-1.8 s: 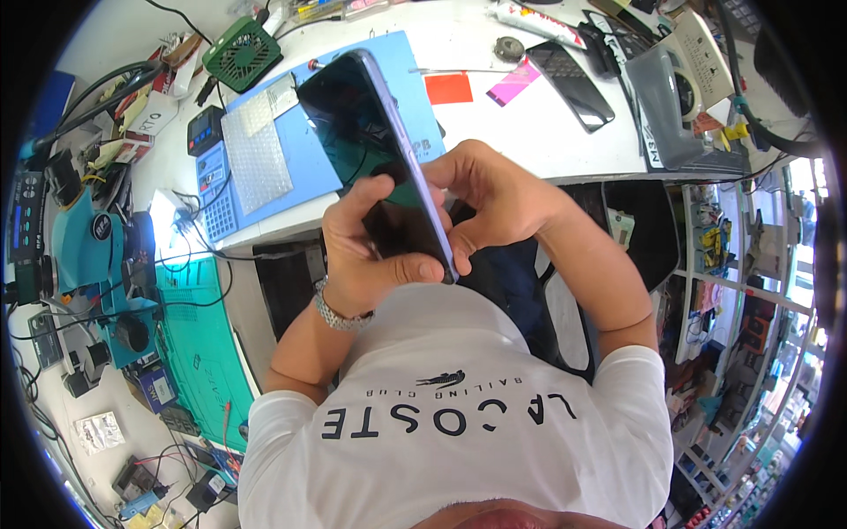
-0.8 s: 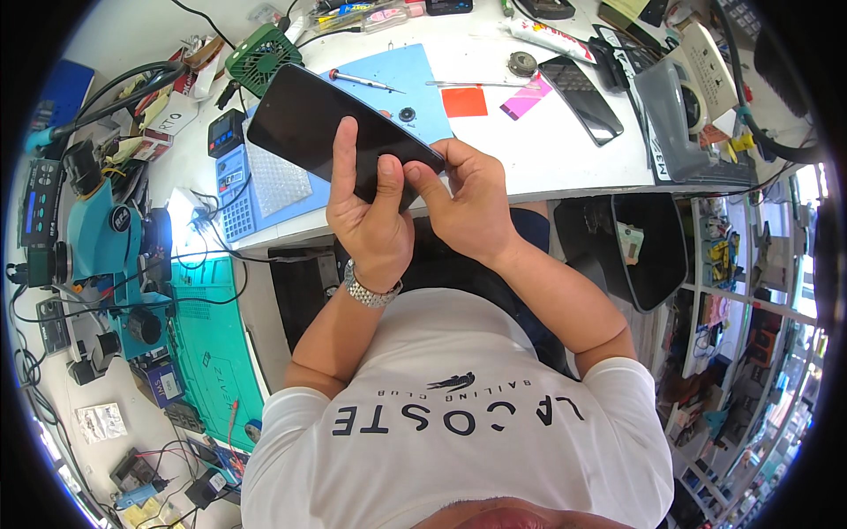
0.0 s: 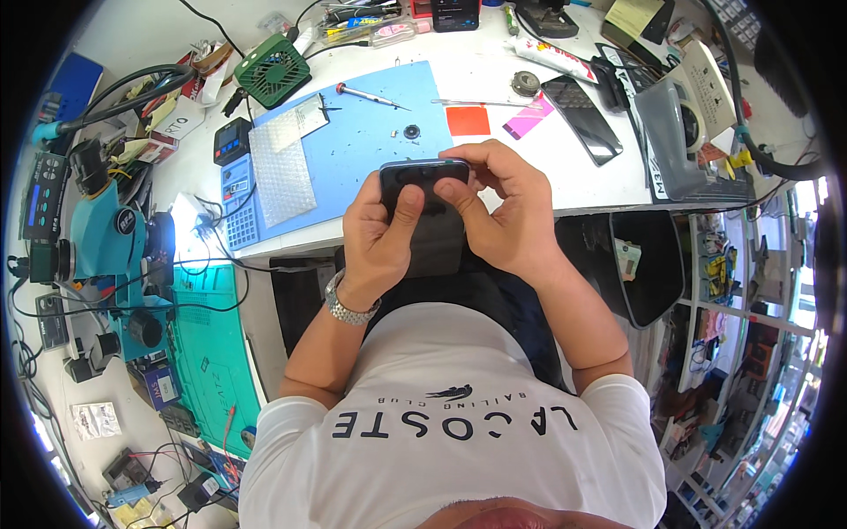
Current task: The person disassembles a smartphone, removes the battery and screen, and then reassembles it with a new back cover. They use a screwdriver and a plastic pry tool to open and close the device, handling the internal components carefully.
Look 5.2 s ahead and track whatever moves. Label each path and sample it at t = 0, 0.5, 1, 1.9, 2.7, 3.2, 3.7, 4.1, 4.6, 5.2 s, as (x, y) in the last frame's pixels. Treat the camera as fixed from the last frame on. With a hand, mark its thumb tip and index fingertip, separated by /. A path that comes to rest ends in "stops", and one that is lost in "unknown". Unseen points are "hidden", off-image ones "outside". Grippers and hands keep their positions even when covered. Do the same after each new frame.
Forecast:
blue smartphone: (426, 212) (441, 217) (455, 217) (323, 246) (368, 224) (398, 232) (398, 247) (405, 246) (417, 247) (418, 251)
round black camera lens cover: (412, 132) (412, 132) (412, 132) (412, 132) (409, 133) (375, 174) (399, 179) (411, 181) (407, 190) (406, 195)
left hand: (413, 188)/(421, 170) (421, 193)/(427, 203) (456, 225)/(446, 207) (303, 234)/(346, 195) (355, 211)/(373, 192) (393, 219)/(397, 198) (394, 227)/(396, 201) (404, 235)/(406, 208) (406, 211)/(421, 208) (412, 215)/(421, 210)
right hand: (443, 191)/(449, 160) (457, 203)/(461, 179) (470, 205)/(472, 184) (488, 114)/(483, 104) (423, 131)/(424, 121) (402, 170)/(392, 161) (401, 185)/(391, 179) (403, 191)/(403, 178) (423, 187)/(417, 169) (422, 194)/(420, 185)

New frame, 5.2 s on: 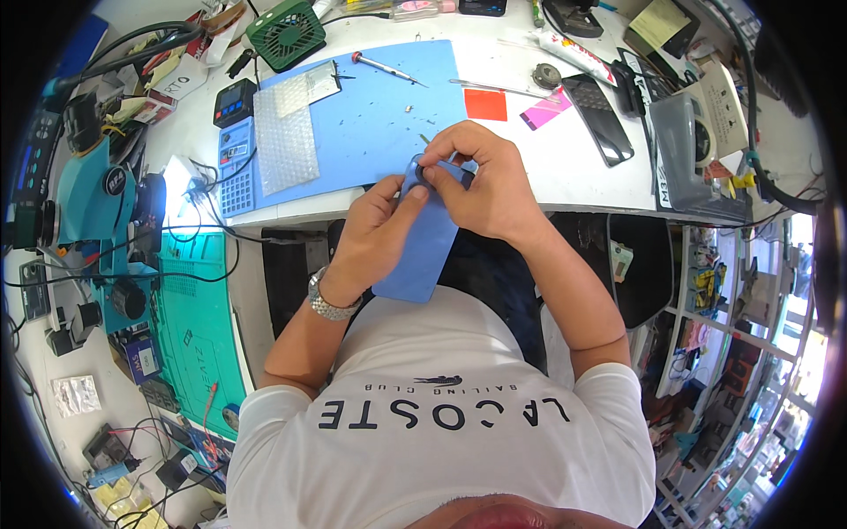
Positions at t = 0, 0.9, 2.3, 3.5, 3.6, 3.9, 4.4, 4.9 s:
round black camera lens cover: (425, 172) (421, 175) (423, 180) (432, 188) (432, 188) (421, 181) stops
left hand: (421, 195)/(429, 190) (416, 196)/(418, 192) (422, 208)/(416, 195) (405, 193)/(411, 184) (405, 191)/(411, 184) (408, 190)/(412, 186) (417, 202)/(415, 196) (416, 194)/(412, 203)
right hand: (434, 173)/(433, 164) (436, 178)/(430, 161) (432, 187)/(439, 183) (451, 194)/(455, 198) (451, 194)/(455, 198) (441, 188)/(443, 181) (433, 183)/(440, 175) (431, 186)/(439, 176)

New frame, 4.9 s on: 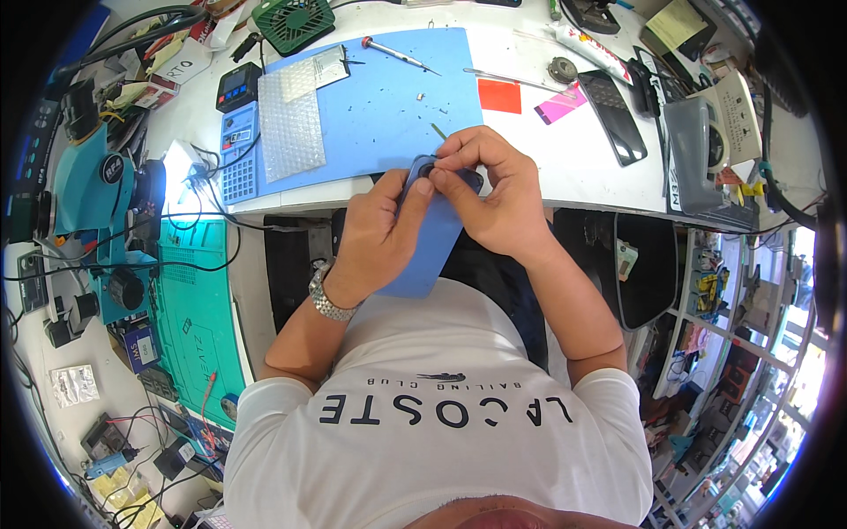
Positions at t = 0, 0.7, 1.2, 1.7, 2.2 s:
blue smartphone: (430, 229) (432, 229) (426, 228) (428, 229) (394, 231)
round black camera lens cover: (427, 172) (429, 175) (425, 175) (405, 179) (386, 183)
left hand: (426, 186)/(421, 194) (424, 187)/(417, 199) (419, 184)/(417, 201) (427, 188)/(426, 197) (385, 183)/(379, 208)
right hand: (442, 178)/(451, 168) (435, 179)/(434, 163) (442, 177)/(432, 160) (440, 181)/(438, 169) (723, 195)/(725, 194)

